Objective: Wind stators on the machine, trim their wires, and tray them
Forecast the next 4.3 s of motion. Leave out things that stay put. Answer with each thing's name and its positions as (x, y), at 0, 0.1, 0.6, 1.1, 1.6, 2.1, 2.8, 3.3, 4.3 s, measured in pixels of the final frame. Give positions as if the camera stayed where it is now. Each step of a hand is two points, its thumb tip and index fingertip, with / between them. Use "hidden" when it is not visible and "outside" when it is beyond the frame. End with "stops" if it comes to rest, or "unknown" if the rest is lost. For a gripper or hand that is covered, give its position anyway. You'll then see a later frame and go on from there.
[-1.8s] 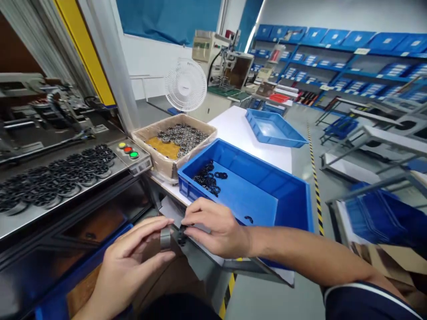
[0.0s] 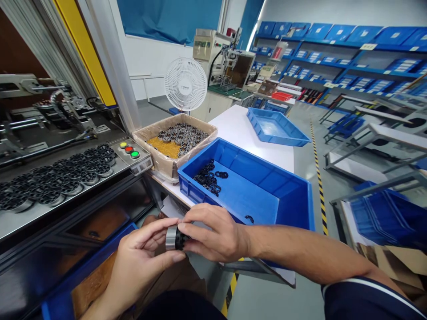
silver stator core: (171, 238) (174, 240) (161, 218) (161, 223) (152, 226) (168, 238) (163, 242) (165, 243) (82, 223)
black plastic end cap: (179, 238) (181, 241) (165, 223) (156, 226) (147, 228) (162, 239) (158, 242) (160, 243) hidden
black plastic end cap: hidden hidden hidden (229, 175) (215, 191) (177, 236) (172, 241) (174, 243) (76, 227)
left hand: (185, 254)/(179, 221) (185, 255)/(179, 221) (159, 227)/(163, 208) (160, 228)/(163, 213) (162, 237)/(163, 211) (181, 249)/(177, 223) (175, 255)/(173, 224) (176, 256)/(176, 224) (85, 235)/(84, 214)
right hand: (186, 248)/(180, 232) (185, 251)/(181, 231) (206, 177)/(205, 170) (223, 177)/(225, 175) (191, 203)/(200, 202) (179, 247)/(181, 242) (178, 249)/(173, 231) (177, 258)/(174, 233) (189, 237)/(181, 212)

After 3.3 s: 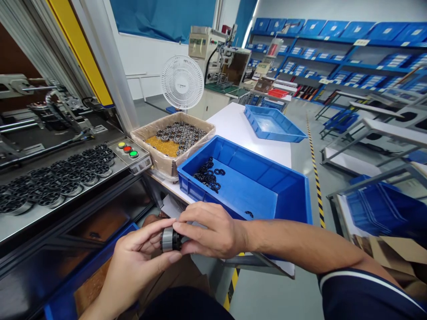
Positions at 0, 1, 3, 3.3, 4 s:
silver stator core: (167, 239) (83, 223) hidden hidden hidden
black plastic end cap: (177, 239) (78, 227) hidden hidden hidden
left hand: (179, 252)/(178, 220) (87, 235)/(85, 214) unknown
right hand: (180, 253)/(176, 229) (191, 233)/(182, 208) outside outside unknown

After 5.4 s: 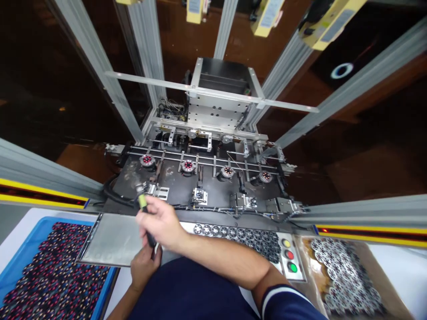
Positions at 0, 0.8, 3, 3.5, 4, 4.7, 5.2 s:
green-handled wire cutters: (143, 206) (175, 183) (267, 203) (263, 198) (207, 254) (178, 240) (179, 239)
right hand: (133, 217)/(136, 206) (176, 180)/(174, 181) (276, 200)/(271, 202) (274, 193)/(266, 195) (221, 281)/(209, 252) (189, 257)/(189, 239) (189, 171)/(187, 163)

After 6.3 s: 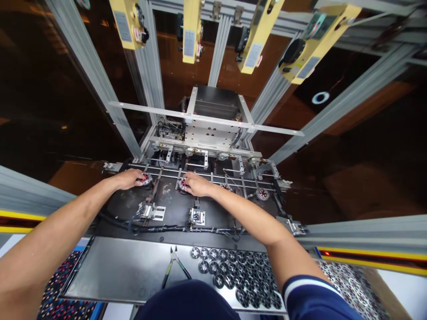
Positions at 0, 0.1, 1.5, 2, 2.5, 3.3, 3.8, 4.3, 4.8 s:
red-wire wound stator: (145, 180) (144, 180) (134, 260) stops
red-wire wound stator: (183, 184) (184, 183) (148, 261) stops
copper-wire wound stator: (224, 189) (224, 189) (224, 189) (224, 191) (225, 189) (226, 227) (131, 275) (126, 275) (126, 275)
copper-wire wound stator: (262, 193) (262, 193) (262, 193) (262, 197) (261, 195) (265, 193) (194, 263) (142, 274) (142, 274)
left hand: (145, 182)/(147, 178) (146, 183)/(148, 178) (206, 206)/(206, 195) (223, 196)/(226, 189) (227, 194)/(228, 189) (223, 232)/(230, 216) (139, 281)/(124, 260) (124, 290)/(114, 269) (140, 310)/(134, 283)
right hand: (182, 190)/(180, 183) (182, 190)/(180, 183) (266, 201)/(265, 194) (261, 200)/(260, 192) (260, 198)/(258, 191) (261, 194)/(259, 189) (198, 274)/(193, 272) (163, 288)/(158, 282) (198, 292)/(195, 279)

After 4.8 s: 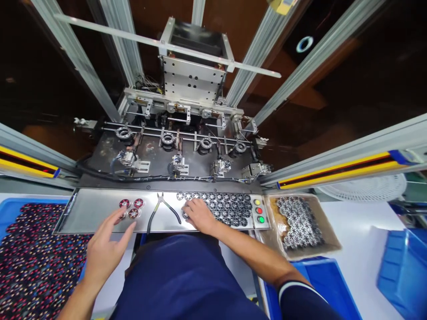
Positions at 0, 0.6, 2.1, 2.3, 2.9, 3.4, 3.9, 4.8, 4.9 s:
unwound black-capped stator: (187, 214) (156, 222) (125, 129) stops
unwound black-capped stator: hidden hidden hidden hidden hidden hidden (202, 216) (156, 214) (157, 212)
left hand: (134, 225)/(126, 208) (146, 219)/(158, 197) (109, 204)/(97, 198) (109, 204)/(98, 198) (110, 203)/(98, 197) (106, 205)/(94, 198) unknown
right hand: (186, 220)/(183, 212) (157, 234)/(149, 216) (121, 133)/(120, 130) (122, 135)/(121, 131) (130, 135)/(125, 133) (151, 147)/(135, 136) (199, 223)/(196, 220) (158, 220)/(153, 210) (159, 218)/(152, 207)

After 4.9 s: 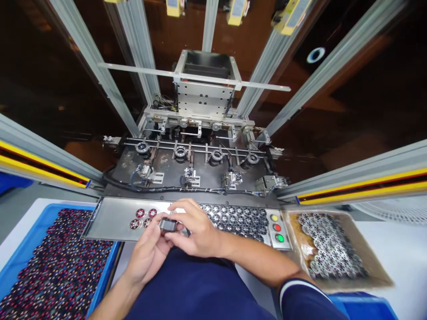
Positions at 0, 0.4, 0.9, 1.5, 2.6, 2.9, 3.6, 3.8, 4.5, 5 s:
unwound black-capped stator: (168, 225) (169, 221) (180, 148) (181, 152) stops
unwound black-capped stator: hidden hidden hidden hidden hidden (203, 221) (201, 235) (201, 239) (220, 155) (218, 155)
left hand: (160, 223)/(169, 215) (165, 223)/(170, 212) (160, 207)/(161, 200) (161, 212)/(162, 210) (196, 228)/(200, 223) (206, 229)/(206, 223) (198, 240)/(195, 229) (194, 248)/(199, 234) (192, 215)/(193, 210) (191, 213)/(191, 206)
right hand: (170, 231)/(164, 220) (175, 219)/(173, 229) (179, 159)/(180, 164) (177, 154)/(176, 151) (189, 150)/(176, 145) (212, 188)/(196, 176) (206, 244)/(198, 230) (211, 244)/(201, 244) (221, 154)/(221, 158) (215, 158)/(213, 155)

